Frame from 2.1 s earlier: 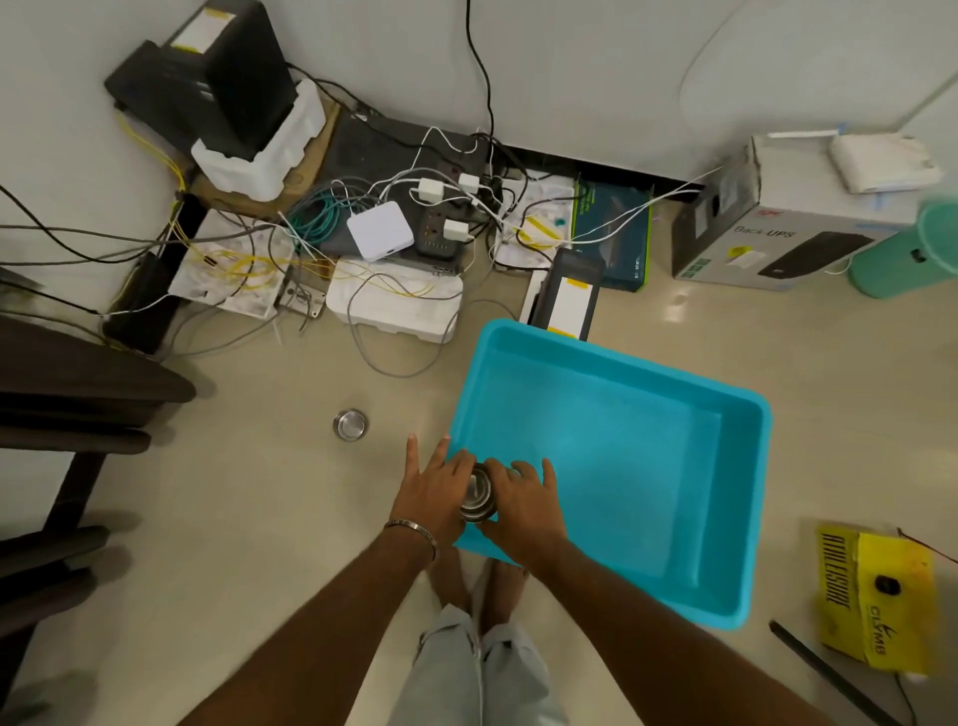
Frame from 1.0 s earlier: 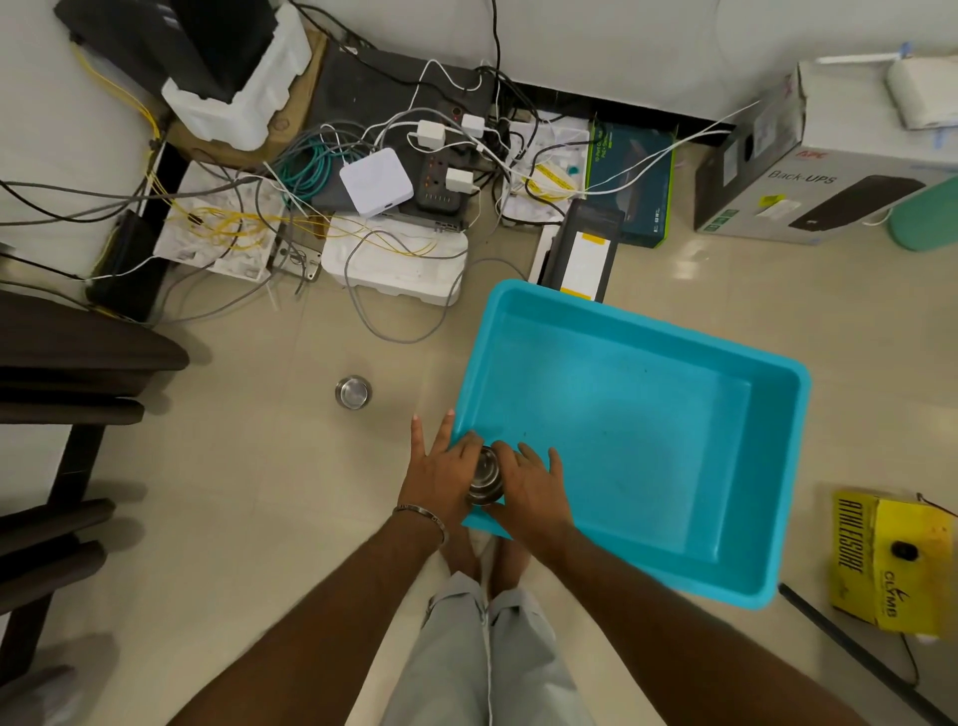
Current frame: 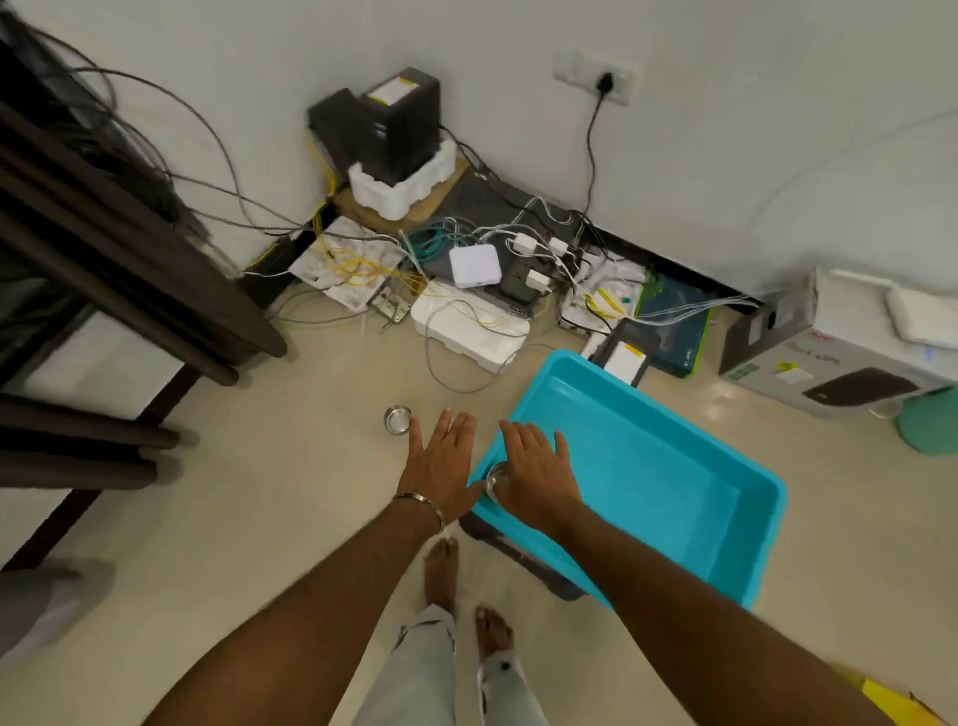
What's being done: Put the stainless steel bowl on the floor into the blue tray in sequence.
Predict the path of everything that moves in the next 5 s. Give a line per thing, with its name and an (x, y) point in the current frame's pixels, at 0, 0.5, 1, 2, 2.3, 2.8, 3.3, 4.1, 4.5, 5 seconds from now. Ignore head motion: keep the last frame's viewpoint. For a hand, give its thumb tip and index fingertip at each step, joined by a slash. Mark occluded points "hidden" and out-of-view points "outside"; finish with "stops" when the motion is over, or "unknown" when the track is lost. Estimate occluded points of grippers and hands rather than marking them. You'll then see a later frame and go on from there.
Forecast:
left hand: (491, 473)/(471, 410) (396, 576)/(340, 514) outside outside outside outside outside outside outside outside
right hand: (486, 475)/(502, 419) (401, 565)/(378, 498) outside outside outside outside outside outside outside outside

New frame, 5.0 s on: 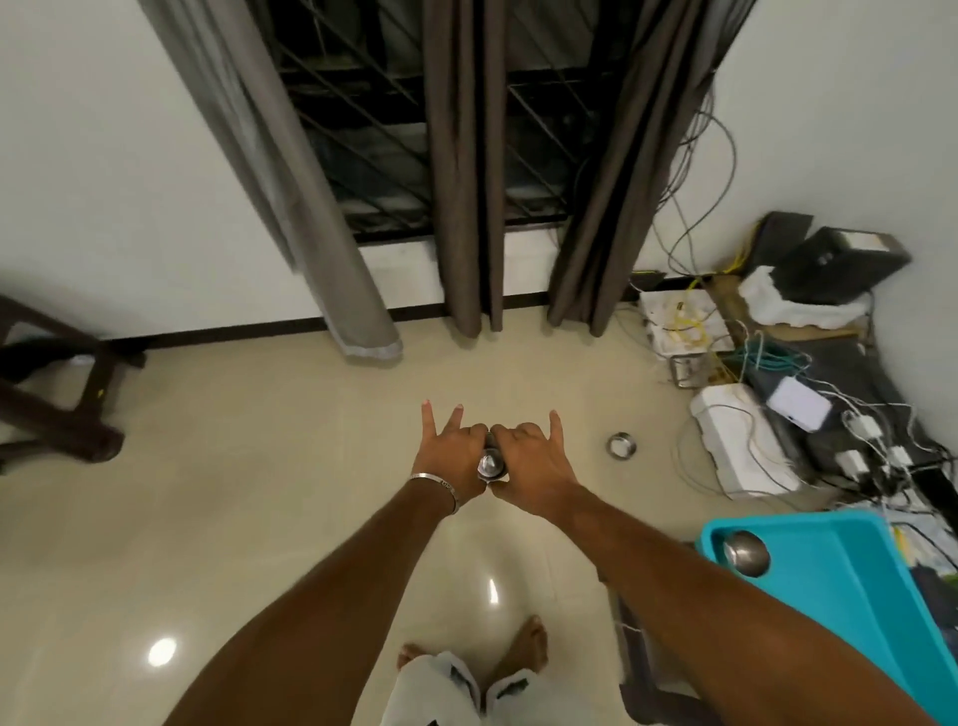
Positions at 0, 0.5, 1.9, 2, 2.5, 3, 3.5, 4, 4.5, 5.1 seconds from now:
small stainless steel bowl: (491, 463) (656, 447) (853, 544) (840, 543) (813, 548) (808, 552) stops
left hand: (489, 466)/(493, 439) (648, 457)/(657, 431) (841, 551)/(870, 532) (833, 548)/(856, 534) (807, 553)/(827, 542) (801, 560)/(815, 546) (805, 554)/(842, 534) (814, 487)/(841, 445) (719, 386)/(733, 343) (688, 349)/(698, 310)
right hand: (491, 482)/(493, 440) (643, 463)/(659, 430) (834, 545)/(874, 545) (823, 544)/(861, 545) (798, 551)/(833, 548) (792, 551)/(828, 551) (801, 561)/(847, 549) (820, 511)/(871, 495) (741, 415)/(780, 385) (700, 362)/(738, 334)

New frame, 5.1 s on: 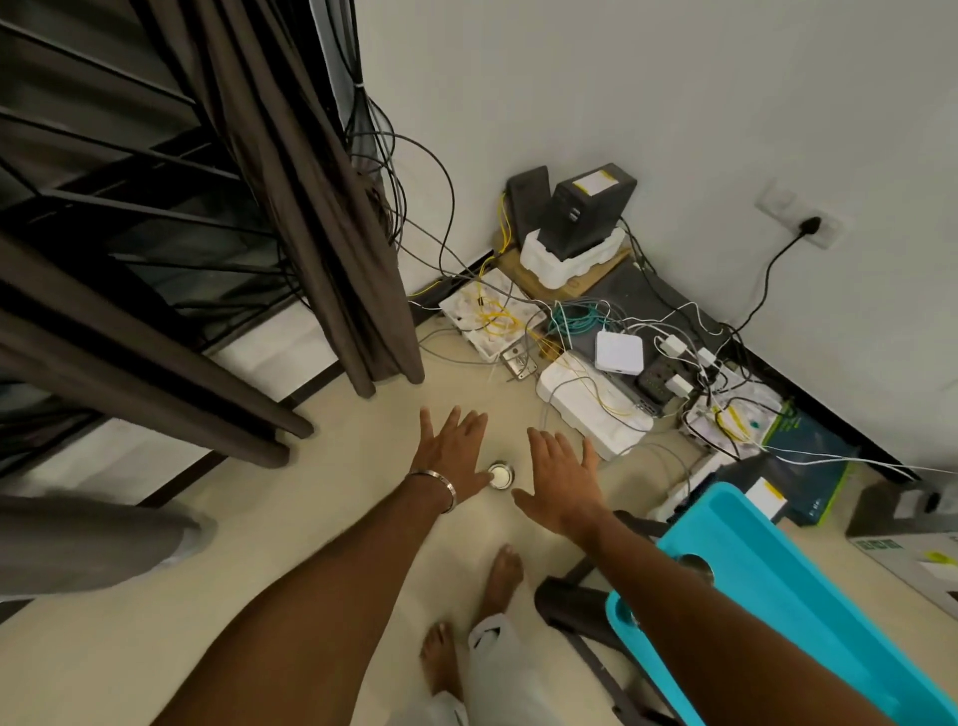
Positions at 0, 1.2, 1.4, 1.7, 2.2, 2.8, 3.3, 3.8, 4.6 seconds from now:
straight-sided stainless steel bowl: (500, 476) (500, 476) (500, 476) (500, 472) (499, 471) (502, 437) (522, 406) (615, 429) (738, 524)
left hand: (493, 467)/(481, 407) (498, 464)/(495, 436) (499, 475)/(495, 446) (502, 482)/(501, 450) (501, 475)/(503, 447) (499, 447)/(506, 411) (516, 417)/(529, 375) (611, 444)/(628, 397) (745, 530)/(753, 495)
right hand: (512, 484)/(532, 422) (500, 466)/(513, 436) (495, 477)/(506, 446) (497, 484)/(505, 451) (497, 480)/(504, 450) (496, 451)/(503, 413) (520, 425)/(531, 380) (609, 452)/(633, 397) (737, 549)/(758, 498)

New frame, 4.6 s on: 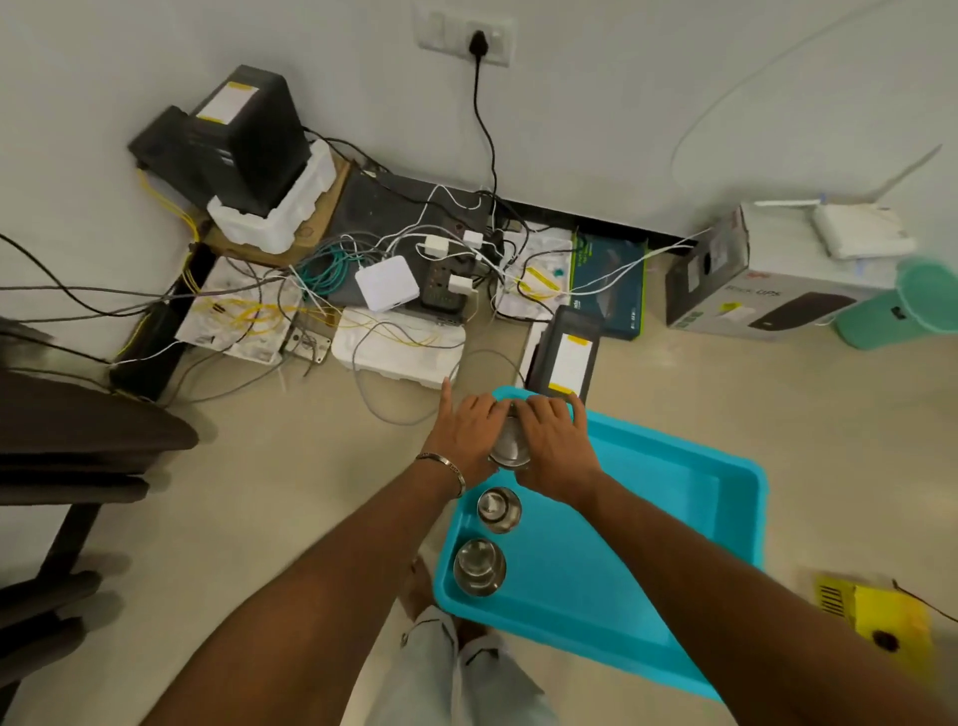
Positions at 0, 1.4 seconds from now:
left hand: (508, 452)/(505, 406) (504, 463)/(509, 425)
right hand: (513, 472)/(512, 406) (509, 485)/(522, 426)

